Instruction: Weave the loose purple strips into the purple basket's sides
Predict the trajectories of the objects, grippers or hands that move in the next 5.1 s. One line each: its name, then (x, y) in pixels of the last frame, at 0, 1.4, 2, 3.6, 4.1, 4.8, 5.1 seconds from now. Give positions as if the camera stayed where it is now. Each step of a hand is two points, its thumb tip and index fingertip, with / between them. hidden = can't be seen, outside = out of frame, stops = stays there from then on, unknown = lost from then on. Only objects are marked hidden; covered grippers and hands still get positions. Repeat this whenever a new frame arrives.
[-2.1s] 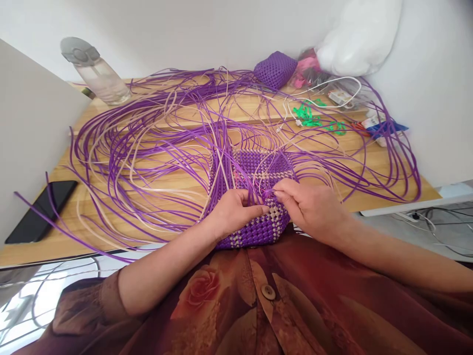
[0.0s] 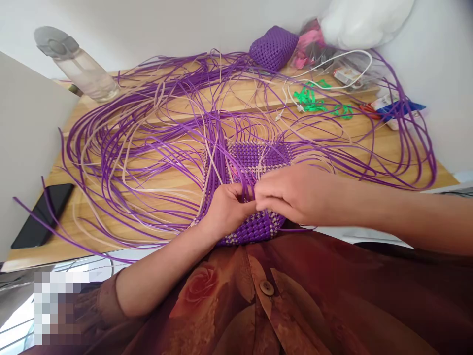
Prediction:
long purple plastic strip: (255, 198) (267, 191) (268, 196) (279, 198) (277, 188) (274, 177) (253, 156)
left hand: (269, 205)/(264, 202) (265, 195)/(258, 198) (269, 198)/(261, 200) (264, 195)/(256, 199) (264, 198)/(255, 201) stops
right hand: (264, 199)/(268, 205) (272, 199)/(284, 207) (276, 205)/(283, 214) (311, 211)/(283, 204) unknown

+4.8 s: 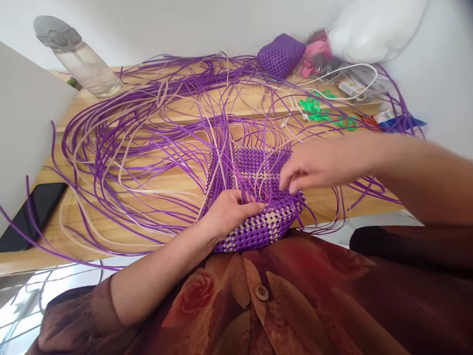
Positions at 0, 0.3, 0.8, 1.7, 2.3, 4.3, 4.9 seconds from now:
long purple plastic strip: (279, 187) (260, 166) (260, 198) (264, 200) (256, 195) hidden hidden
left hand: (270, 207)/(261, 210) (270, 211)/(264, 207) (273, 211)/(265, 208) (272, 213)/(258, 210) (273, 214)/(261, 211) (268, 198)/(253, 198) (264, 203)/(250, 204)
right hand: (285, 178)/(282, 179) (259, 195)/(266, 199) (262, 201)/(268, 204) (268, 203)/(271, 201) (269, 198)/(254, 196) unknown

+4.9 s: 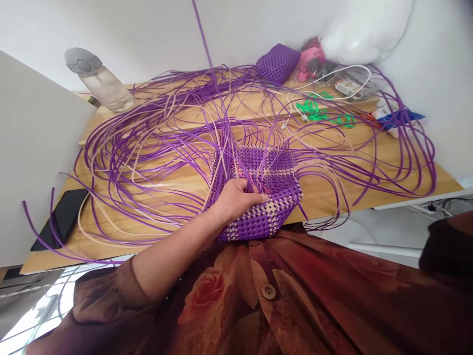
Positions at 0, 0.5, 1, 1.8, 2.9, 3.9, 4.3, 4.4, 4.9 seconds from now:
long purple plastic strip: hidden (244, 185) (245, 189) (262, 190) (271, 205) (149, 297) (153, 272) (154, 273) (249, 189)
left hand: (272, 197)/(258, 199) (272, 199)/(264, 196) (269, 197)/(262, 189) (265, 199)/(254, 197) (264, 198)/(255, 198) (267, 200)/(262, 203) stops

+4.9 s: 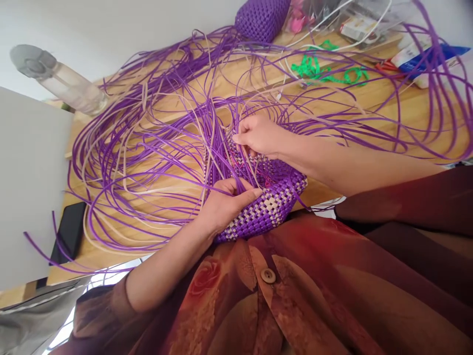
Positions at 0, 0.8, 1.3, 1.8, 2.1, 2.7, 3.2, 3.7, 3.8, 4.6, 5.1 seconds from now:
purple and beige woven basket: (255, 183) (252, 186) (254, 190) (252, 190) (251, 190) (253, 188) (250, 189) (248, 191) stops
long purple plastic strip: (240, 181) (186, 324) (214, 264) (234, 220) (243, 201) (329, 127) (267, 172) (241, 174) (242, 175) (263, 178) (257, 194)
left hand: (264, 190)/(256, 196) (249, 222)/(233, 218) (249, 217)/(236, 195) (249, 210)/(240, 190) (250, 218)/(244, 206) (260, 205)/(253, 194) (263, 201)/(255, 191) (263, 203)/(258, 190) (263, 204)/(258, 192) (265, 203)/(257, 197) (265, 206)/(261, 196)
right hand: (232, 138)/(240, 140) (247, 206)/(244, 203) unknown

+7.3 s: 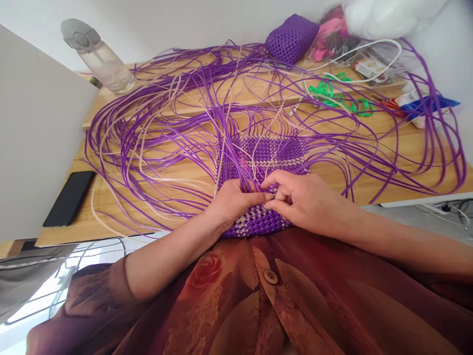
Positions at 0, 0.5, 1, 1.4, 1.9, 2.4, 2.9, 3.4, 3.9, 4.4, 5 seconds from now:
long purple plastic strip: (268, 194) (263, 188) (254, 191) (260, 184) (266, 186) (268, 189) (273, 189) (289, 211) (284, 194) (262, 181) (277, 187)
right hand: (271, 202)/(265, 190) (274, 192)/(274, 197) (257, 193)/(271, 195) (261, 179)/(271, 181) (274, 185)/(274, 190) (273, 185)/(283, 194) (279, 187)/(287, 195) (298, 215)/(296, 215) (308, 196)/(297, 201) (263, 177)/(269, 182) (281, 188)/(288, 193)

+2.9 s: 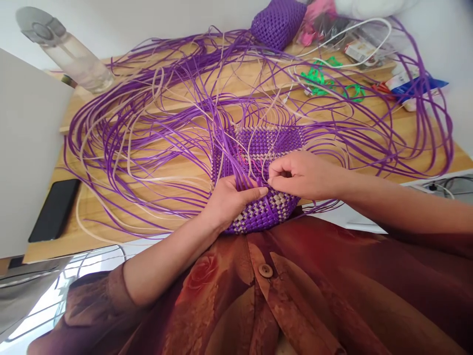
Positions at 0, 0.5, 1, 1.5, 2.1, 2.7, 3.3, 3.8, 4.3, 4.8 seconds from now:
long purple plastic strip: (268, 184) (286, 206) (279, 189) (256, 177) (272, 182) (261, 184) (273, 106) (254, 151) (242, 181) (235, 184)
right hand: (274, 182)/(282, 189) (295, 209)/(292, 209) (303, 190)/(293, 196) (258, 172)/(263, 177) (277, 182)/(283, 187) (265, 182)/(269, 182) (236, 181)/(252, 188) unknown

